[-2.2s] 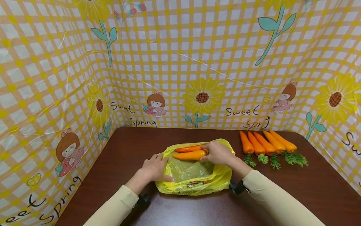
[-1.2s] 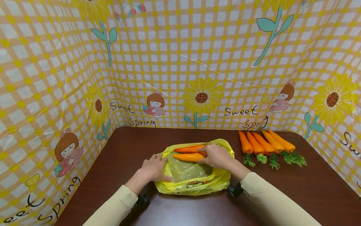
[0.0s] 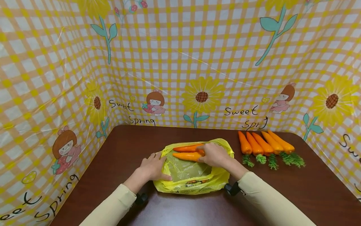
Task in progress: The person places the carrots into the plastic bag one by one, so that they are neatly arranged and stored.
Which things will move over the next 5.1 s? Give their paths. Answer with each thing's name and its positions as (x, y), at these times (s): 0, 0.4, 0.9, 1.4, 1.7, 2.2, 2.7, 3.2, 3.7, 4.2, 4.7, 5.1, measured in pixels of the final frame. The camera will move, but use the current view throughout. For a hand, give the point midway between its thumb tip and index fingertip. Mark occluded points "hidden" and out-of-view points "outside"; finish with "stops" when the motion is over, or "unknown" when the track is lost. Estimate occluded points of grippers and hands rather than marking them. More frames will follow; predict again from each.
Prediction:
right hand: (205, 154) (206, 151) (210, 145) (220, 136) (228, 132) (239, 129) (246, 131) (251, 135) (254, 140) (252, 148) stops

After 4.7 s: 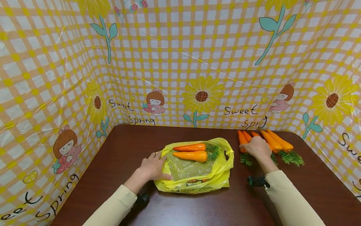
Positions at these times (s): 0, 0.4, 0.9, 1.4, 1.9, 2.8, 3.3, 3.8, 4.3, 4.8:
orange carrot: (243, 142) (242, 142) (241, 144) (239, 144) (237, 144) (234, 139) (233, 133) (229, 129) (223, 130) (216, 131)
right hand: (253, 148) (252, 148) (251, 149) (250, 150) (249, 149) (248, 144) (248, 140) (246, 137) (238, 136) (233, 135)

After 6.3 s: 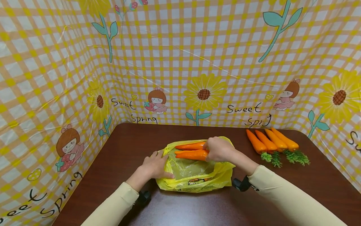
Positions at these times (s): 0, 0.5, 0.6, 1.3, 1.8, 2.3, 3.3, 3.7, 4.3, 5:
orange carrot: (193, 155) (193, 160) (193, 161) (193, 162) stops
right hand: (215, 155) (213, 159) (213, 159) (212, 162) (211, 161) (213, 153) (237, 136) (245, 132) (254, 130) (264, 138)

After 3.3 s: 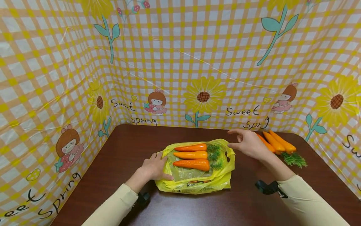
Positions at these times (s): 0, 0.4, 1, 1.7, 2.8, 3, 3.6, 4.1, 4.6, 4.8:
orange carrot: (254, 145) (254, 145) (254, 145) (254, 145) (252, 145) (252, 144) (252, 144) (252, 144) (251, 141) (249, 138)
right hand: (236, 138) (244, 134) (253, 132) (262, 140) (264, 153) (264, 153) (264, 153) (263, 153) (264, 149) (264, 147)

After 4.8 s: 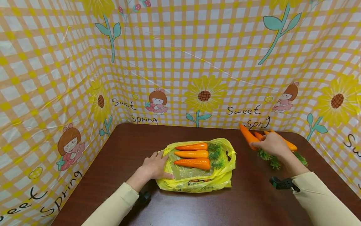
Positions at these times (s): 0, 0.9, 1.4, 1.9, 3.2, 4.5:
orange carrot: (250, 137) (233, 133) (223, 138) (212, 147) (195, 166) (193, 174)
right hand: (264, 146) (248, 139) (239, 142) (229, 148) (215, 164) (211, 171)

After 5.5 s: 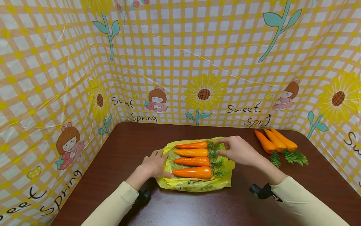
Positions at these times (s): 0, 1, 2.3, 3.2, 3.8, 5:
orange carrot: (266, 143) (266, 143) (264, 141) (261, 142) (258, 138) (233, 128)
right hand: (224, 149) (260, 131) (274, 142) (272, 148) (269, 141) (247, 130)

